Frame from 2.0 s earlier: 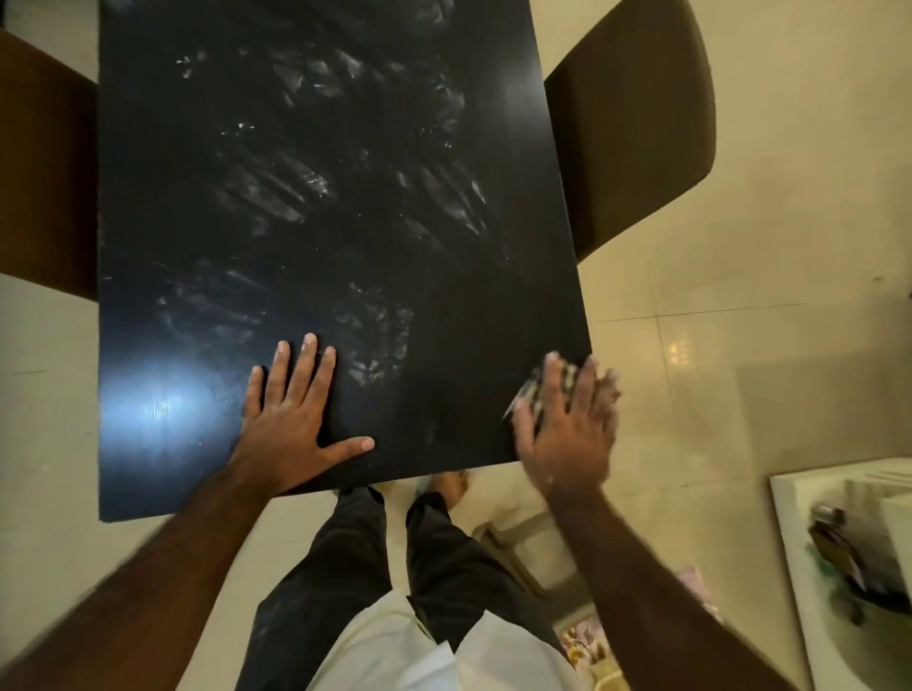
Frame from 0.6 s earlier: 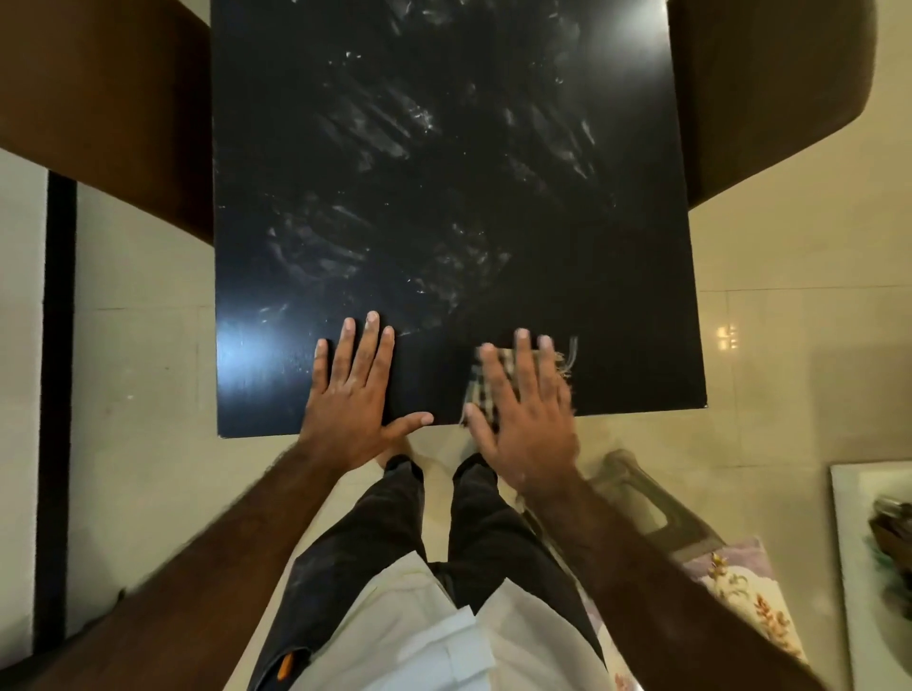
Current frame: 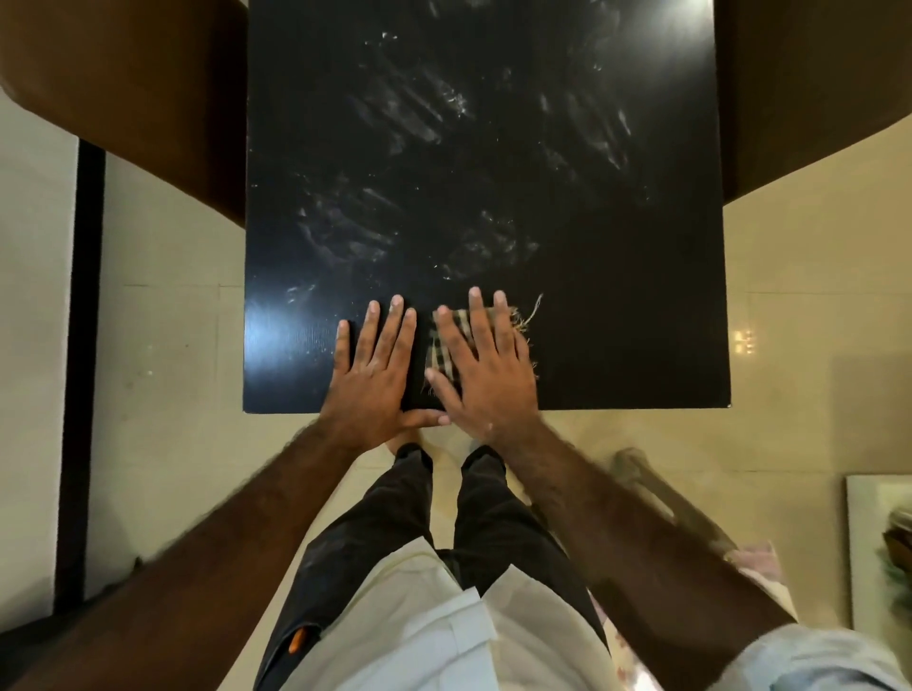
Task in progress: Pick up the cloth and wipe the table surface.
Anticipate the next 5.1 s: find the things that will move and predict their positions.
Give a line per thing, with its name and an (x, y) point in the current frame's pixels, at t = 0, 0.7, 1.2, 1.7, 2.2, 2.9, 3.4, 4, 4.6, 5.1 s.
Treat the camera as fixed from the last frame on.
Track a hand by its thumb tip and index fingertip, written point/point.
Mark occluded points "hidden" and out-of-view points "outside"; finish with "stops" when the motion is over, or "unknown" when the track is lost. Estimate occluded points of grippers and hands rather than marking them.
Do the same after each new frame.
checkered cloth with frayed edges: (476, 345) (528, 306) (419, 359) (366, 309) (386, 346) (343, 342) (258, 278) (373, 235) (402, 310) (466, 289)
left hand: (452, 409)/(406, 315) (571, 324)/(551, 268) (460, 356)/(416, 313) (404, 306)/(363, 262) (429, 351)/(400, 298) (386, 354)/(363, 297) (297, 287)/(255, 247) (409, 245)/(389, 189) (444, 324)/(421, 268) (388, 271)/(363, 233)
right hand: (432, 368)/(449, 304) (585, 325)/(607, 284) (586, 326)/(608, 283) (584, 326)/(605, 285) (451, 323)/(474, 270) (456, 321)/(491, 267) (461, 319)/(502, 267) (482, 307)/(523, 265) (493, 303)/(536, 267) (431, 317)/(458, 257)

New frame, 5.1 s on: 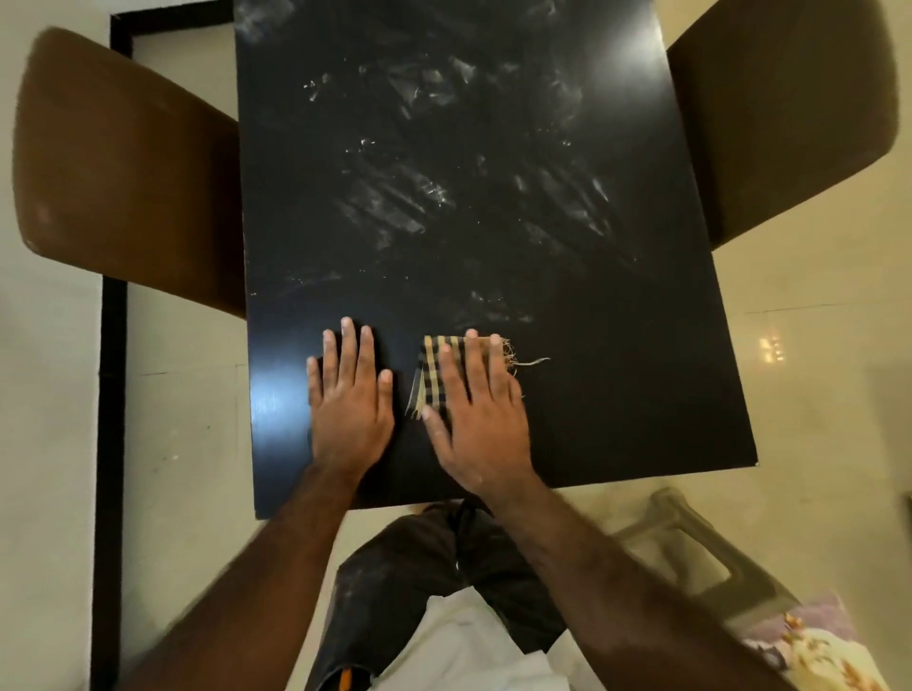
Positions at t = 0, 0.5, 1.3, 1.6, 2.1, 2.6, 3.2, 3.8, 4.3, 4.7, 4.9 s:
checkered cloth with frayed edges: (463, 375) (587, 290) (446, 289) (513, 364) (525, 340) (621, 236) (642, 207) (638, 259) (470, 393) (511, 315) (424, 407)
left hand: (383, 367)/(358, 329) (385, 371)/(359, 328) (387, 375)/(361, 328) (385, 376)/(360, 328) (452, 365)/(439, 309) (478, 349)/(464, 298) (479, 351)/(464, 300) (400, 363)/(372, 319) (380, 368)/(370, 317) (384, 369)/(368, 320) (350, 390)/(333, 343)
right hand: (431, 406)/(451, 344) (542, 313)/(579, 268) (415, 320)/(421, 269) (478, 402)/(487, 345) (490, 375)/(498, 318) (577, 253)/(616, 208) (600, 225)/(639, 184) (595, 282)/(634, 236) (437, 435)/(449, 371) (472, 343)/(503, 295) (392, 449)/(403, 387)

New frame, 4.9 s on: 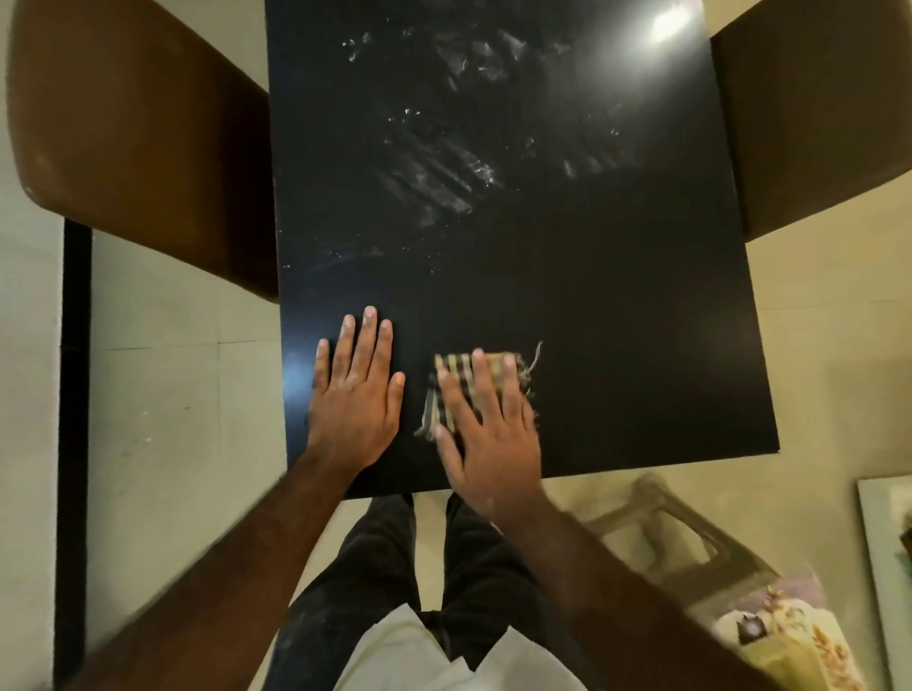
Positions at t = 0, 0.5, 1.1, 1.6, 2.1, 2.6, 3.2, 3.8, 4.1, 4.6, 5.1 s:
checkered cloth with frayed edges: (476, 390) (454, 306) (338, 419) (336, 284) (442, 223) (395, 269) (372, 301) (327, 269) (437, 236) (476, 206) (492, 179)
left hand: (398, 371)/(377, 321) (345, 410)/(319, 357) (358, 453)/(348, 389) (370, 306)/(349, 250) (469, 241)/(459, 189) (427, 288)/(406, 236) (403, 323)/(383, 269) (359, 287)/(328, 237) (467, 263)/(463, 207) (421, 226)/(395, 187) (407, 228)/(383, 186)
right hand: (441, 432)/(455, 369) (416, 334)/(445, 286) (380, 412)/(387, 354) (450, 349)/(489, 310) (526, 311)/(575, 289) (505, 253)/(560, 225) (476, 263)/(515, 211) (489, 258)/(528, 214) (497, 256)/(535, 211) (449, 245)/(465, 188) (466, 225)/(483, 172)

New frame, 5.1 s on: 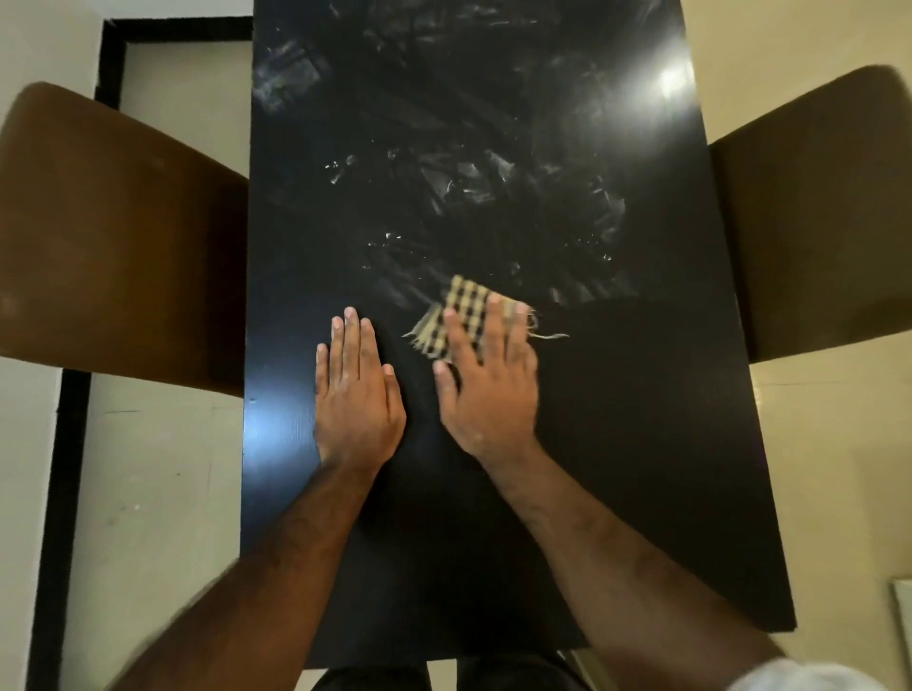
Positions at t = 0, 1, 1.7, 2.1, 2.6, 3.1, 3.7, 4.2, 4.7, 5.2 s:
checkered cloth with frayed edges: (470, 318) (480, 332) (640, 280) (665, 356) (517, 308) (507, 284) (268, 415) (311, 570) outside outside
left hand: (379, 366)/(355, 321) (358, 363)/(328, 326) (410, 365)/(357, 320) (416, 369)/(357, 321) (397, 362)/(354, 320) (339, 403)/(305, 353) (223, 473)/(238, 417) (209, 683)/(235, 577) outside outside
right hand: (441, 365)/(460, 309) (454, 376)/(472, 324) (592, 307)/(628, 266) (619, 389)/(658, 340) (470, 356)/(497, 297) (464, 320)/(496, 275) (240, 469)/(241, 409) (287, 619)/(277, 545) outside outside

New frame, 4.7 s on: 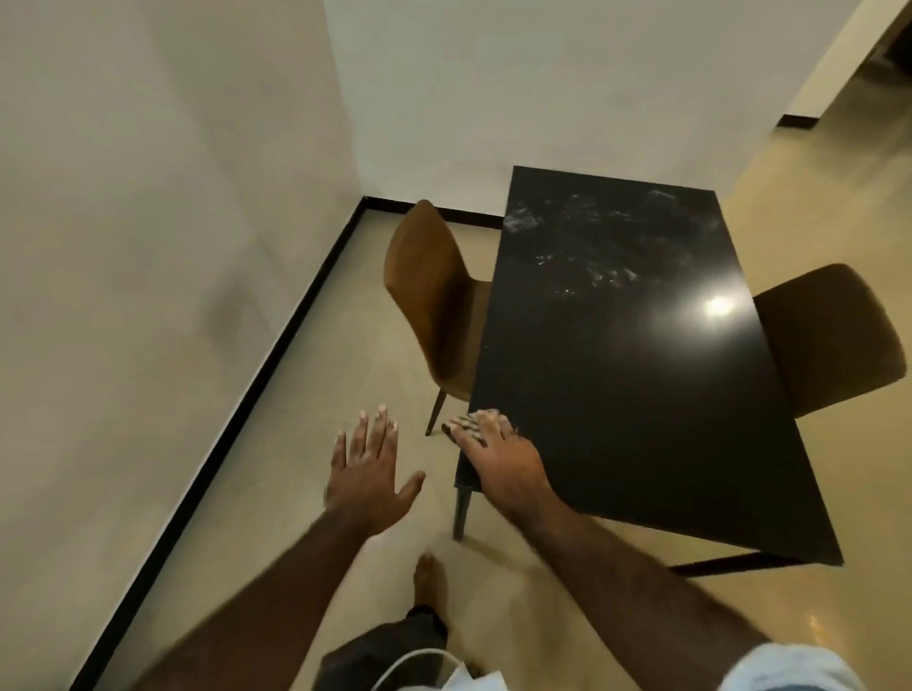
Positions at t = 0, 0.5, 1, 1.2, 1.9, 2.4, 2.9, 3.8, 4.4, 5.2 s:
checkered cloth with frayed edges: (477, 430) (330, 356) (259, 250) (268, 224) (314, 134) (409, 100) (505, 112) (545, 177) (533, 260) (512, 266)
left hand: (421, 469)/(389, 418) (270, 415)/(232, 367) (202, 330)/(176, 285) (214, 295)/(193, 253) (273, 177)/(264, 155) (362, 122)/(371, 116) (464, 133)/(483, 122) (532, 175)/(565, 189) (543, 220)/(581, 222) (550, 240)/(586, 246)
right hand: (476, 478)/(454, 422) (340, 403)/(307, 355) (268, 302)/(248, 254) (276, 278)/(262, 232) (311, 185)/(305, 149) (404, 120)/(406, 88) (493, 122)/(510, 99) (529, 176)/(561, 173) (515, 252)/(542, 260) (522, 256)/(528, 277)

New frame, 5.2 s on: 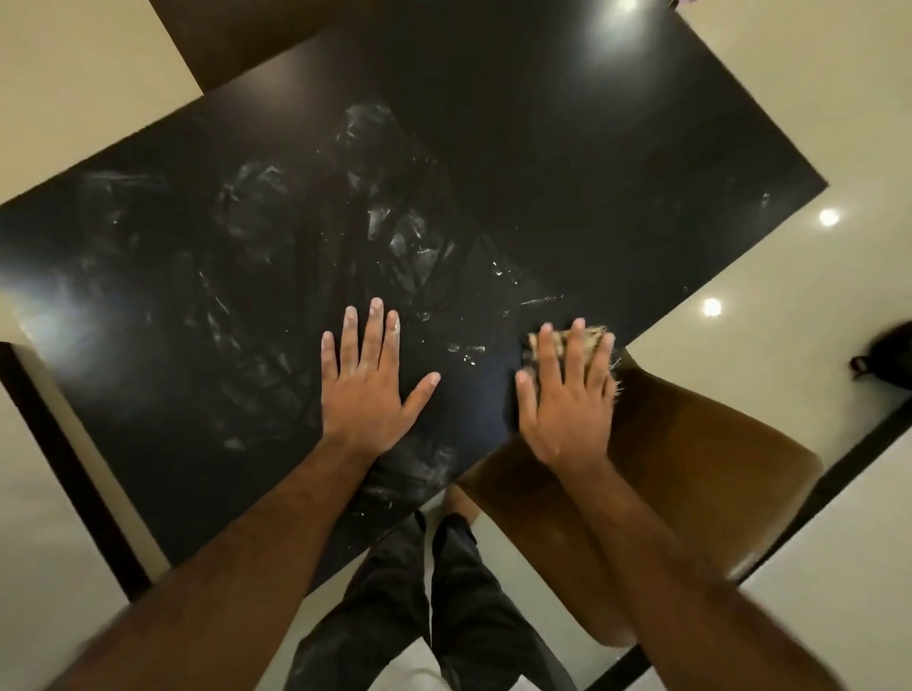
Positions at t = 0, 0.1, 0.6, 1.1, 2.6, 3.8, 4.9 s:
checkered cloth with frayed edges: (569, 360) (584, 328) (507, 373) (454, 290) (454, 437) (331, 407) (379, 488)
left hand: (431, 372)/(386, 314) (431, 371)/(385, 314) (396, 357)/(370, 305) (385, 355)/(370, 302) (371, 395)/(361, 341) (369, 412)/(333, 367) (421, 500)/(387, 449)
right hand: (525, 372)/(554, 327) (537, 333)/(574, 296) (464, 399)/(483, 345) (412, 314)/(432, 265) (418, 481)/(418, 421) (461, 342)/(471, 297) (469, 339)/(485, 294)

